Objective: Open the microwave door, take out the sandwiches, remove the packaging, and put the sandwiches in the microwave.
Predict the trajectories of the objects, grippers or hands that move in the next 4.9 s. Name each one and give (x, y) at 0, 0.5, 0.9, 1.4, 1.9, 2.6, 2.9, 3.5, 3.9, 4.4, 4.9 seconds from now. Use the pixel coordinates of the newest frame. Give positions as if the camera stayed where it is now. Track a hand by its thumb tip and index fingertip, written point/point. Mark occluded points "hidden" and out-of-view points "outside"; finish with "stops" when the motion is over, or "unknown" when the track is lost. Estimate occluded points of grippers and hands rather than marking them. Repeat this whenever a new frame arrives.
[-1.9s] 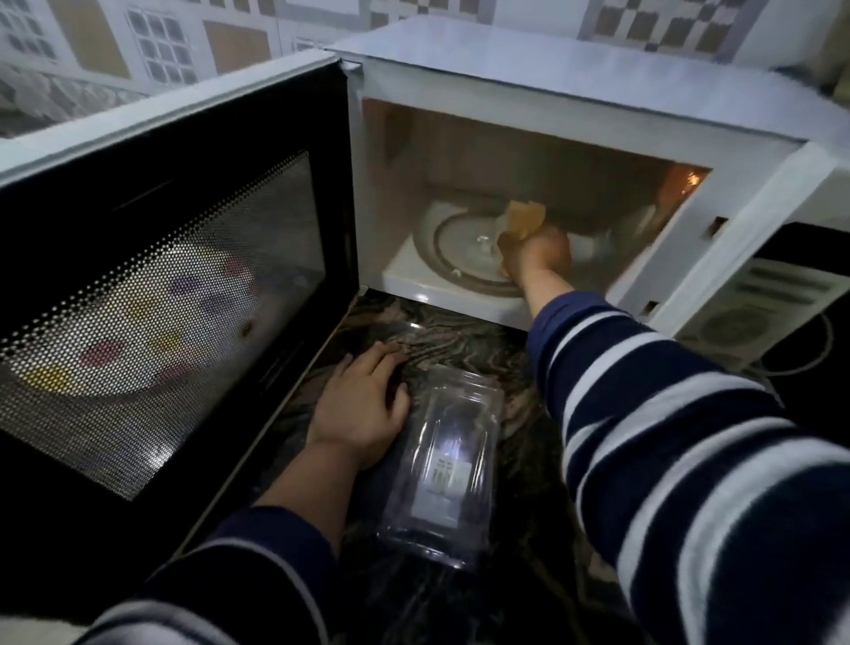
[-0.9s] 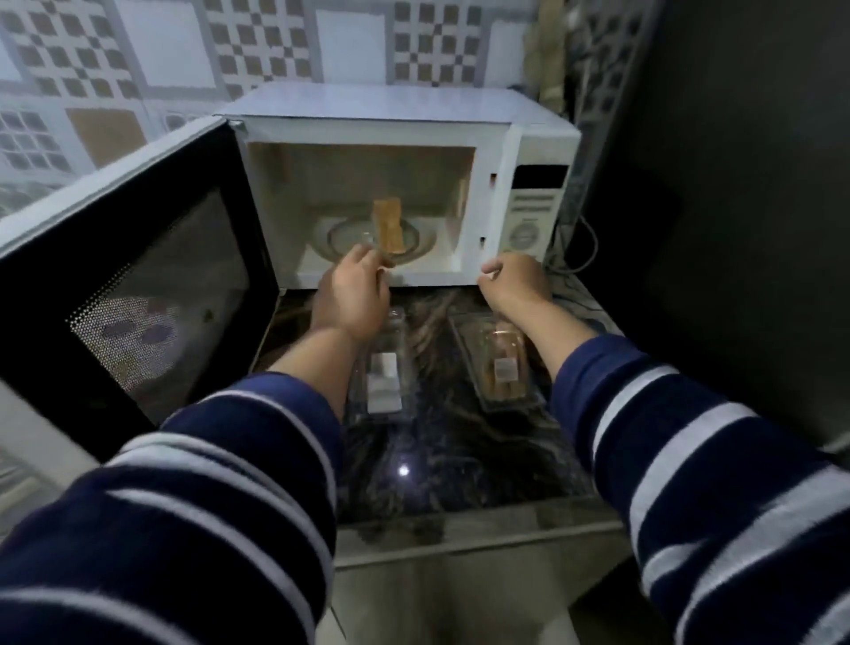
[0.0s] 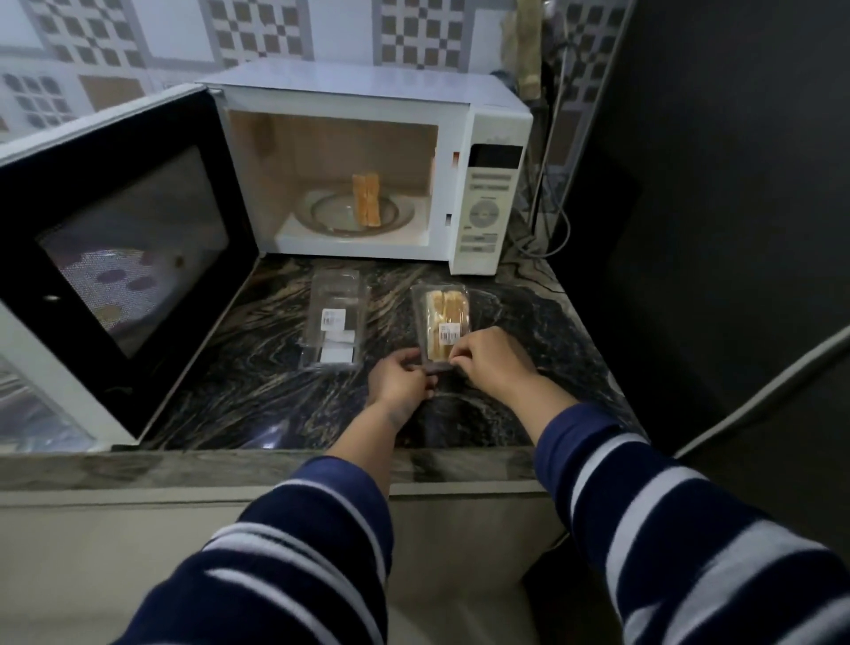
sandwich: (446, 323) (446, 323) (446, 323) (442, 319) (430, 316) (523, 332) (511, 289) (366, 220) (334, 203) (318, 199) (322, 199)
clear plastic sandwich box: (444, 326) (444, 321) (449, 314) (445, 293) (430, 287) (441, 314) (429, 318) stops
left hand: (422, 372)/(417, 354) (437, 381)/(429, 361) (429, 332)/(408, 303) (426, 244)/(430, 247) (394, 248)/(408, 249) (410, 331)/(426, 322) (431, 337)/(432, 319) (291, 291)/(296, 285) (294, 306)/(293, 289) stops
right hand: (453, 356)/(450, 364) (456, 343)/(456, 362) (463, 290)/(457, 293) (427, 306)/(458, 311) (418, 306)/(445, 313) (515, 322)/(544, 325) (503, 279)/(533, 281) (359, 215)/(383, 222) (320, 196)/(340, 202) (309, 191)/(321, 197) (309, 194)/(328, 201)

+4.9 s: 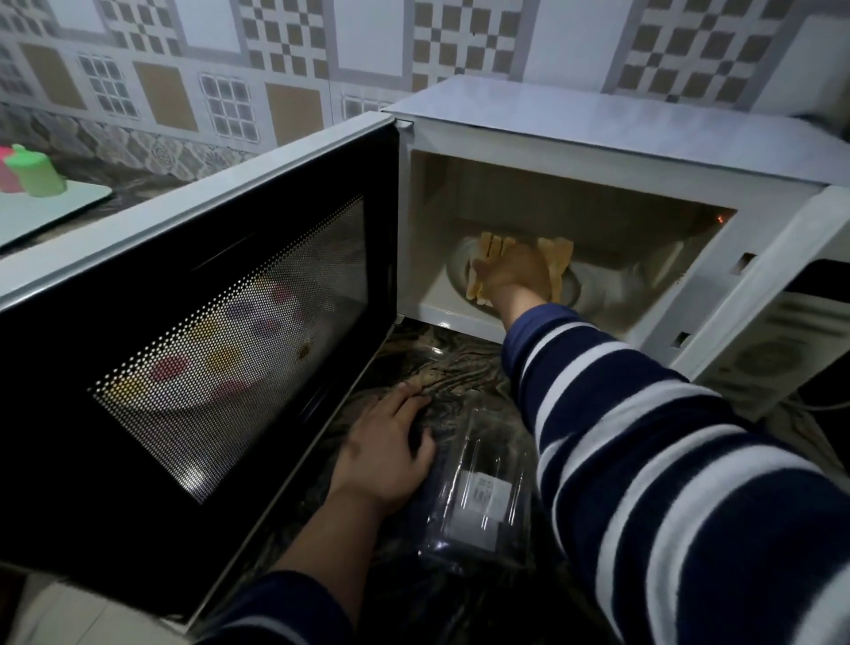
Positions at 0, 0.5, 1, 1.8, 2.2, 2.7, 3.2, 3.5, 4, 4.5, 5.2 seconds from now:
clear plastic sandwich box: (479, 489) (479, 489) (482, 498) (486, 481) (477, 468) (477, 468) (477, 468) (477, 468) (477, 468) (484, 468) (532, 320)
clear plastic sandwich box: (665, 564) (665, 564) (665, 564) (665, 564) (672, 561) (645, 529) (634, 525) (635, 520) (627, 514) (612, 507) (695, 385)
left hand: (431, 425)/(430, 389) (412, 432)/(422, 418) (449, 530)/(448, 471) (443, 504)/(440, 466) (592, 521)/(597, 492) (616, 578)/(610, 537) (625, 589)/(600, 534) (616, 578)/(599, 528) (496, 523)/(450, 471) (507, 542)/(447, 498) (491, 390)/(459, 354)
right hand: (476, 257)/(495, 266) (531, 344)/(548, 343) (488, 521)/(504, 499) (531, 545)/(526, 513) (730, 568)/(723, 528) (682, 623)/(690, 580) (701, 630)/(683, 552) (701, 622)/(679, 551) (678, 625)/(678, 552) (660, 620)/(667, 551) (725, 522)/(772, 452)

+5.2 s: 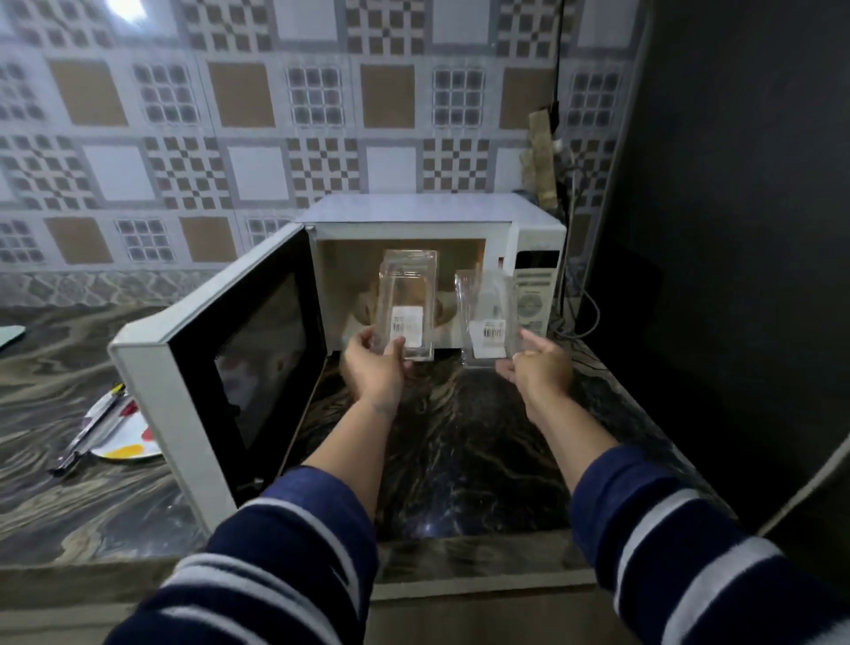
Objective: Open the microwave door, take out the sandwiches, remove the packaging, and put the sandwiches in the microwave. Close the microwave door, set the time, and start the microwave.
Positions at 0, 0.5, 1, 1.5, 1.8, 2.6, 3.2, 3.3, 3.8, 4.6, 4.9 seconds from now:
clear plastic sandwich box: (406, 306) (391, 185) stops
clear plastic sandwich box: (487, 317) (471, 195) (459, 191) stops
microwave door: (246, 366) (246, 366) (246, 366) (246, 366) (255, 369) (284, 381) (381, 328) (388, 321) (399, 300) (400, 297) (401, 293)
left hand: (395, 339)/(375, 331) (380, 194)/(367, 203) (384, 196)/(380, 199) (368, 202)/(357, 220) (313, 219)/(312, 216) (211, 277)/(261, 257) (371, 282)/(386, 236) (387, 274)/(398, 231) (427, 249)/(414, 218) (451, 246)/(431, 212) (449, 242)/(429, 216)
right hand: (508, 362)/(518, 330) (495, 214)/(490, 207) (475, 200)/(478, 199) (475, 196)/(482, 192) (407, 241)/(411, 240) (194, 274)/(204, 322) (455, 291)/(443, 246) (478, 282)/(460, 237) (496, 242)/(502, 213) (478, 238)/(497, 216) (481, 235)/(499, 217)

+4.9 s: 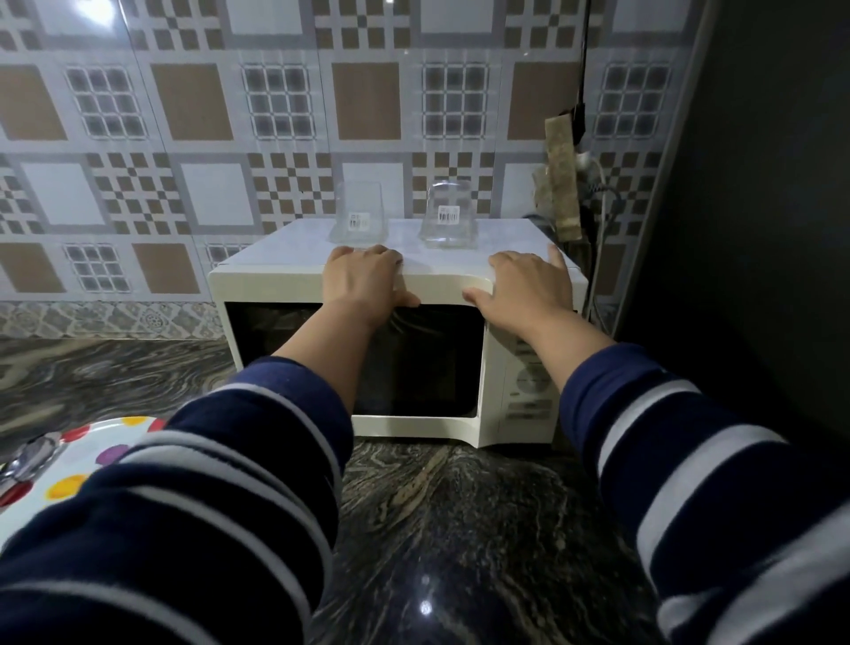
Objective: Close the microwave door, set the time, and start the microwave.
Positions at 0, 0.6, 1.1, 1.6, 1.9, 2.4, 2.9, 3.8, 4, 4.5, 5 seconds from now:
left hand: (421, 293)/(397, 255) (438, 407)/(435, 344) (475, 489)/(453, 449) stops
right hand: (464, 286)/(493, 258) (510, 398)/(522, 342) (525, 449)/(536, 401) (528, 434)/(544, 378) (531, 429)/(539, 374) (511, 492)/(518, 451) (511, 493)/(518, 460) (511, 495)/(518, 461) (511, 494)/(518, 460) (533, 468)/(542, 423) (527, 452)/(535, 399)

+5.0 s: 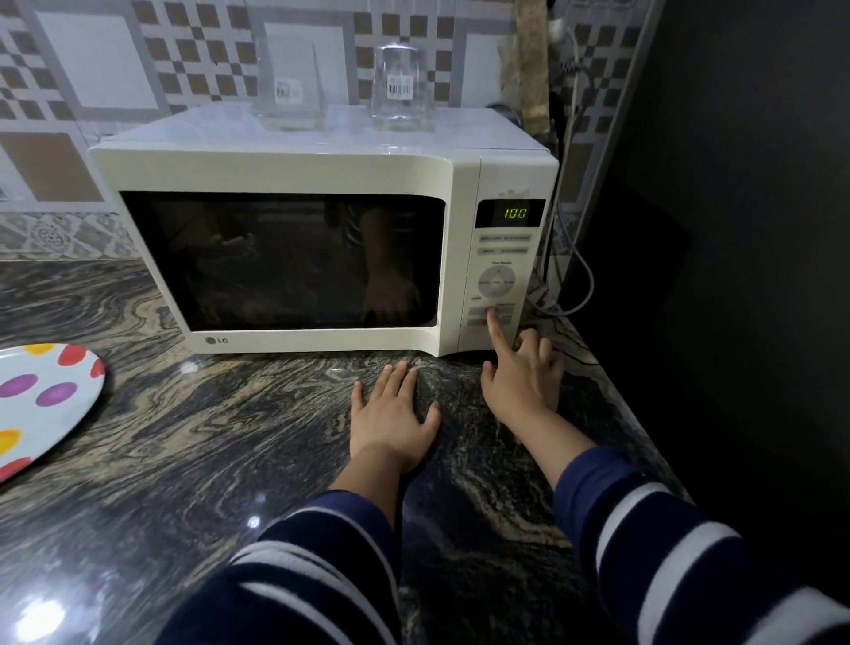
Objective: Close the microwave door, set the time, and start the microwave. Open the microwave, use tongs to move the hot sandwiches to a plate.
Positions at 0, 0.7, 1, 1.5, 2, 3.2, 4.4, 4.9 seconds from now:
microwave door: (291, 258) (291, 258) (291, 258) (296, 260) (290, 259) (251, 326) (149, 365) (149, 365)
polka-dot plate: (29, 404) (29, 404) (29, 404) (29, 404) (29, 404) (29, 404) (29, 404) (45, 414)
left hand: (435, 397)/(412, 357) (428, 385)/(406, 340) (430, 235)/(408, 165) (396, 185)/(391, 131) (395, 185)/(385, 123) (257, 314)/(241, 172) outside outside
right hand: (488, 356)/(497, 303) (487, 344)/(502, 285) (503, 225)/(519, 160) (508, 162)/(491, 139) (508, 164)/(496, 163) (308, 271)/(349, 186) outside outside/(32, 400)

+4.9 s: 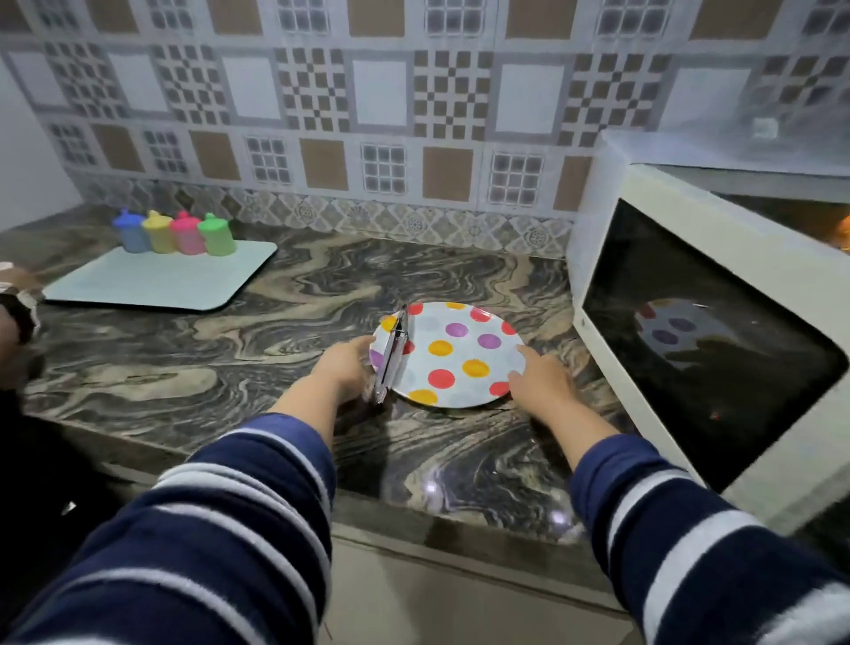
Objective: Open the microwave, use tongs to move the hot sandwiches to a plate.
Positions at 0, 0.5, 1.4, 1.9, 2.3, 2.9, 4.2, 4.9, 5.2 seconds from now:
polka-dot plate: (449, 354) (454, 361) (446, 483) outside outside outside outside outside outside
metal tongs: (392, 354) (392, 354) (377, 520) outside outside outside outside outside outside
left hand: (370, 365)/(374, 337) (390, 352)/(389, 325) (369, 515)/(353, 463) outside outside outside outside/(812, 431) outside/(800, 442) outside/(800, 449)
right hand: (512, 368)/(517, 341) (507, 359)/(509, 341) (552, 506)/(537, 455) outside outside outside outside outside outside

